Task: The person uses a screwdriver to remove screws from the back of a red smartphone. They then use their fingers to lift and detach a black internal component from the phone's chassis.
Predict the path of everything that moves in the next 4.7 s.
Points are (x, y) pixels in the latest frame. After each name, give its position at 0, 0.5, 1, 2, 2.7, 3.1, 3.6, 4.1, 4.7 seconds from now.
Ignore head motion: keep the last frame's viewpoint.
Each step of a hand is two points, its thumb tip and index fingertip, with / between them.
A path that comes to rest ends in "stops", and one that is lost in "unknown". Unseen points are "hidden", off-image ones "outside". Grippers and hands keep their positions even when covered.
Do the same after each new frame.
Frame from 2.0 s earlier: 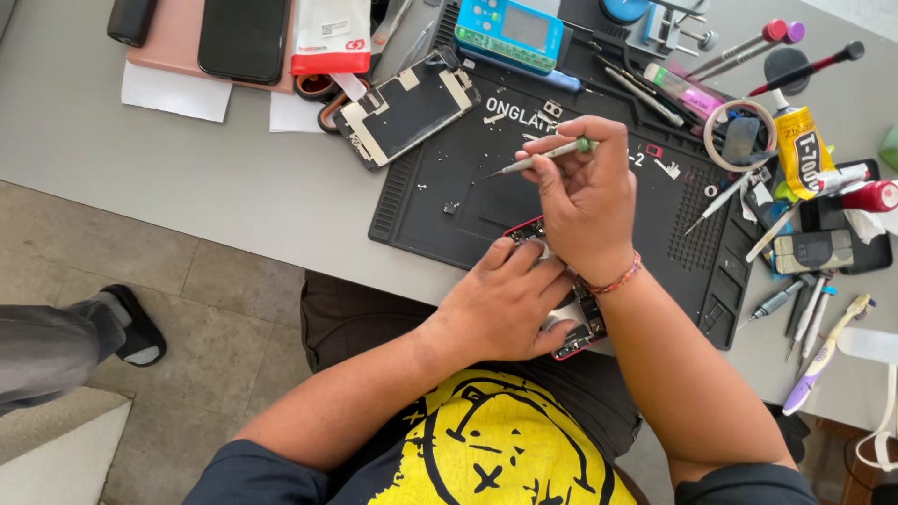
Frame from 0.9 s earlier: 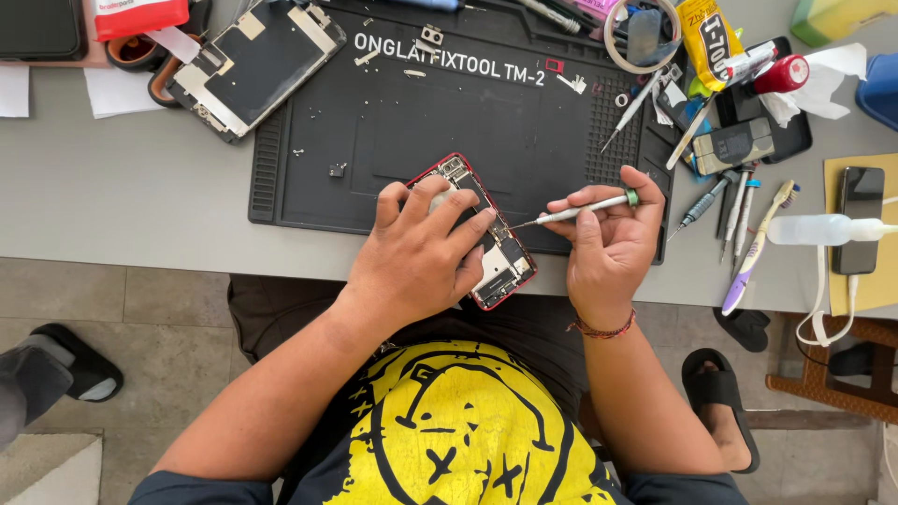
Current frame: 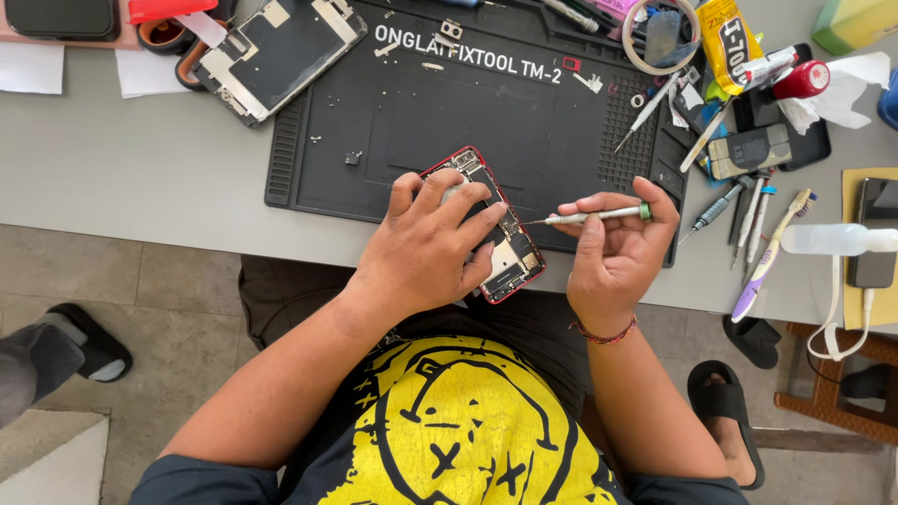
white screwdriver with green cap: (589, 216) (555, 230) (546, 222) (543, 222) (541, 220) (649, 203) hidden hidden (724, 229)
blue-gray metal screwdriver: (714, 210) (714, 210) (714, 210) (714, 210) (714, 210) (714, 210) (707, 215) (701, 219) (748, 165)
left hand: (488, 246)/(500, 212) (486, 246)/(498, 211) (485, 245)/(497, 212) (491, 250)/(497, 215) (496, 256)/(499, 211) (503, 263)/(510, 206) (484, 256)/(501, 201) (496, 267)/(494, 202) (497, 259)/(492, 201)
right hand: (598, 217)/(642, 184) (549, 231)/(556, 197) (544, 225)/(562, 183) (527, 233)/(547, 185) (545, 220)/(544, 191) (637, 215)/(696, 166) (728, 216)/(724, 220) (720, 184)/(724, 217) (797, 155)/(862, 148)

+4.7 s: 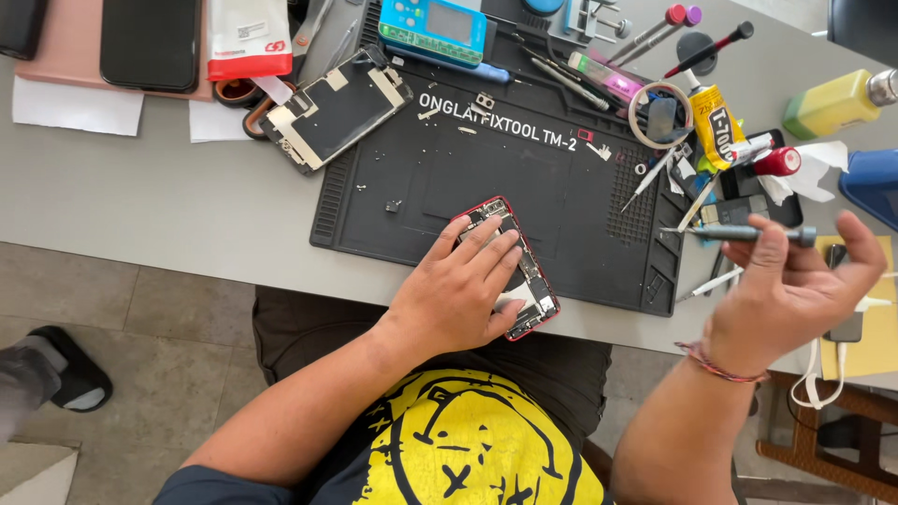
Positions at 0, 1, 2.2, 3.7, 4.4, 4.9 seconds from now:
blue-gray metal screwdriver: (744, 233) (505, 154) (565, 239) stops
left hand: (521, 302)/(518, 250) (522, 297)/(515, 251) (507, 257)/(508, 262) stops
right hand: (784, 226)/(837, 225) (527, 144)/(549, 127) (589, 236)/(609, 215) (596, 239)/(617, 219) stops

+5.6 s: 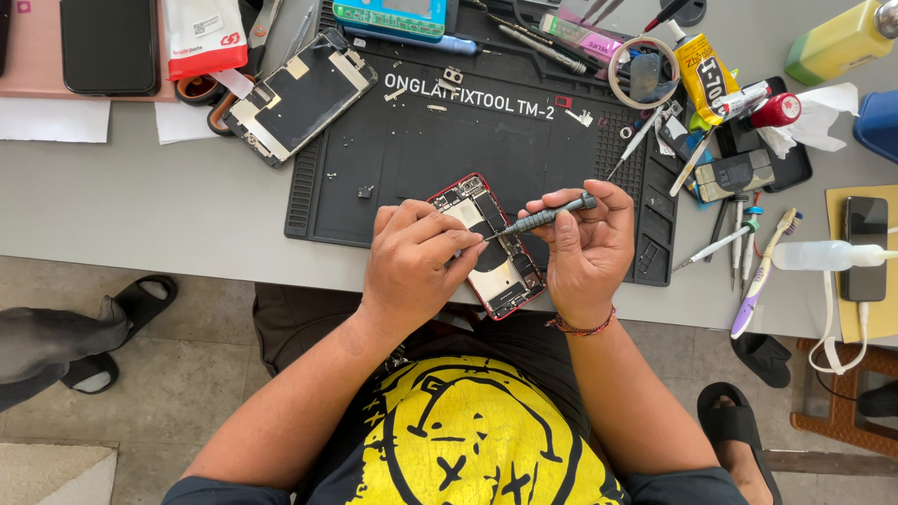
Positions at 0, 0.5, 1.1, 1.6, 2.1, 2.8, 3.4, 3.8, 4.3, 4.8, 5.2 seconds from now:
opened red smartphone chassis: (485, 245) (487, 246) (486, 245) (483, 247) (484, 247) (484, 246) (486, 246) (490, 248) (495, 247) (522, 256) (503, 319)
blue-gray metal screwdriver: (543, 217) (573, 233) (544, 228) (529, 226) (522, 222) (527, 224) (528, 219) (682, 238) (659, 299) (635, 365) (612, 426)
left hand: (478, 236)/(476, 243) (491, 260)/(492, 225) (492, 257)/(489, 225) (491, 257)/(489, 224) (491, 259)/(489, 224) (491, 256)/(489, 225) (491, 257)/(492, 223) (494, 255)/(497, 221) (489, 261)/(492, 255) (476, 291)/(477, 269) (448, 369)/(472, 281)
right hand: (567, 214)/(587, 188) (589, 237)/(620, 220) (558, 229)/(576, 217) (536, 231)/(546, 214) (529, 222)/(533, 209) (521, 223)/(546, 215) (530, 209)/(543, 197) (718, 215)/(717, 198) (526, 307)/(522, 294) (558, 316)/(537, 322) (569, 404)/(565, 401)

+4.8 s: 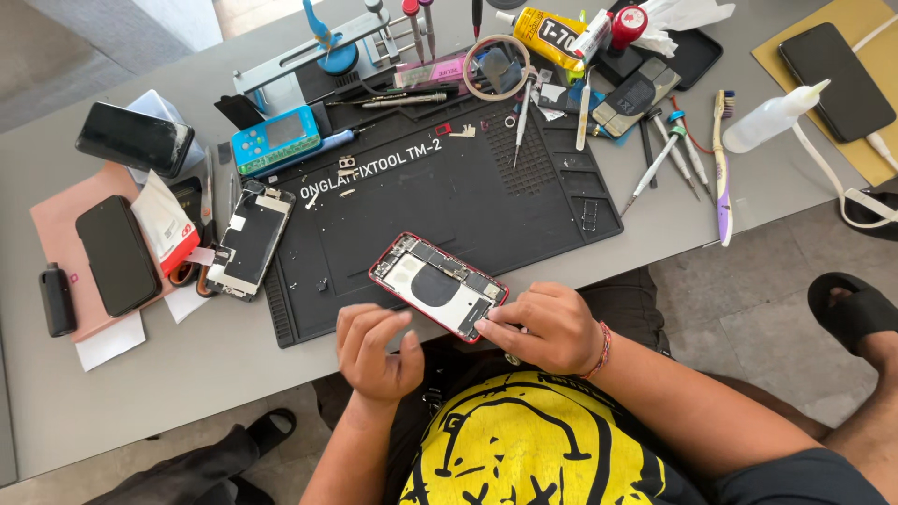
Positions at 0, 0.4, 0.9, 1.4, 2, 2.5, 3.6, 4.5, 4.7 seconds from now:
opened red smartphone chassis: (439, 286) (424, 353) (405, 350) (458, 389) (430, 382) (430, 388) (437, 395) stops
blue-gray metal screwdriver: (559, 339) (555, 406) (563, 411) (558, 412) (531, 434) (539, 416) (538, 449) (543, 448) (546, 432)
left hand: (413, 334)/(412, 314) (386, 417)/(406, 327) (401, 373)/(415, 350) (450, 349)/(487, 330) (382, 419)/(410, 409) (394, 422)/(417, 417) (398, 430)/(423, 428) (388, 434)/(411, 440) (391, 437)/(413, 435)
right hand: (494, 322)/(482, 334) (511, 402)/(501, 401) (529, 395)/(506, 385) (522, 396)/(507, 379) (497, 410)/(475, 387) (482, 396)/(510, 396) (497, 427)/(509, 417) (495, 418)/(514, 418) (502, 413)/(515, 406)

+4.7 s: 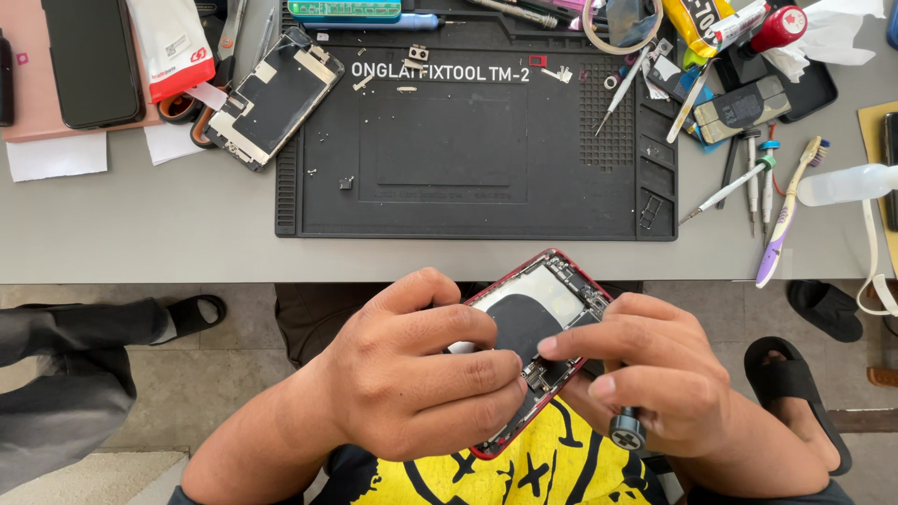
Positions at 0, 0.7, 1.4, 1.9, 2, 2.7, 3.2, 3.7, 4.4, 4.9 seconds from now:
opened red smartphone chassis: (521, 348) (517, 350) (518, 345) (521, 346) (525, 346) (523, 285) (515, 277) (486, 329) (481, 350) (482, 353)
blue-gray metal screwdriver: (627, 422) (627, 431) (590, 427) (606, 439) (594, 454) (618, 347) (613, 329) (605, 364) stops
left hand: (507, 386)/(503, 387) (507, 386)/(500, 387) (507, 404)/(511, 398) (503, 414)/(510, 408) (509, 425)/(512, 415) (518, 399)/(520, 373) (492, 317)/(398, 232) (515, 359)/(503, 304) (511, 361)/(490, 333) (512, 364)/(493, 340)
right hand: (567, 386)/(604, 386) (563, 384)/(621, 404) (576, 380)/(586, 398) (569, 384)/(590, 404) (564, 396)/(590, 425) (559, 349)/(536, 327) (565, 303)/(550, 304) (536, 356)/(534, 338) (534, 364)/(540, 352) (534, 367)/(539, 354)

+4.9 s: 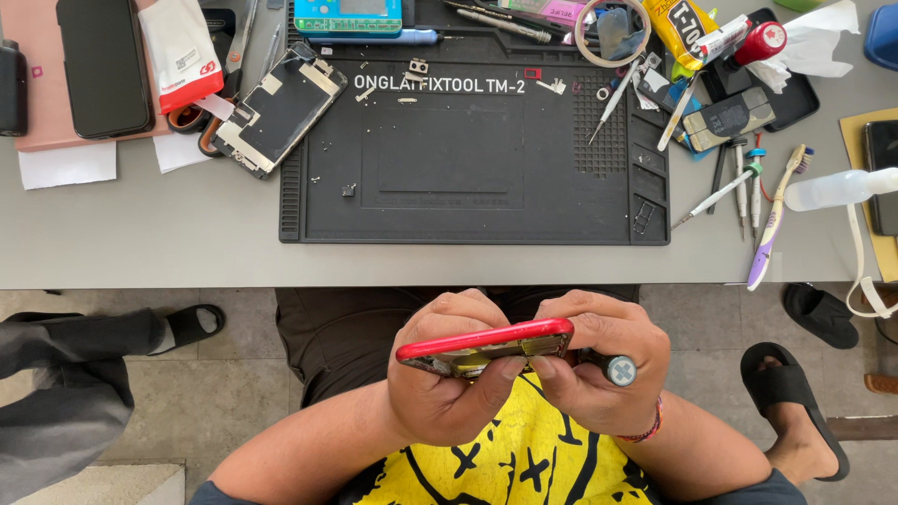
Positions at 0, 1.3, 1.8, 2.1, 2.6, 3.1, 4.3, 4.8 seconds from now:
opened red smartphone chassis: (485, 349) (475, 282) (471, 297) (468, 299) (470, 302) (465, 262) (480, 269) (473, 279)
blue-gray metal screwdriver: (608, 365) (595, 308) (596, 322) (596, 323) (595, 321) (592, 295) (593, 305) (591, 318)
left hand: (515, 359)/(497, 336) (494, 298)/(479, 264) (504, 321)/(486, 284) (503, 321)/(495, 292) (506, 324)/(497, 289) (496, 272)/(476, 235) (482, 278)/(485, 233) (487, 282)/(476, 242)
right hand: (536, 363)/(540, 352) (528, 306)/(523, 285) (518, 323)/(524, 309) (516, 325)/(524, 313) (517, 323)/(527, 320) (523, 292)/(514, 265) (531, 297)/(524, 276) (530, 309)/(520, 286)

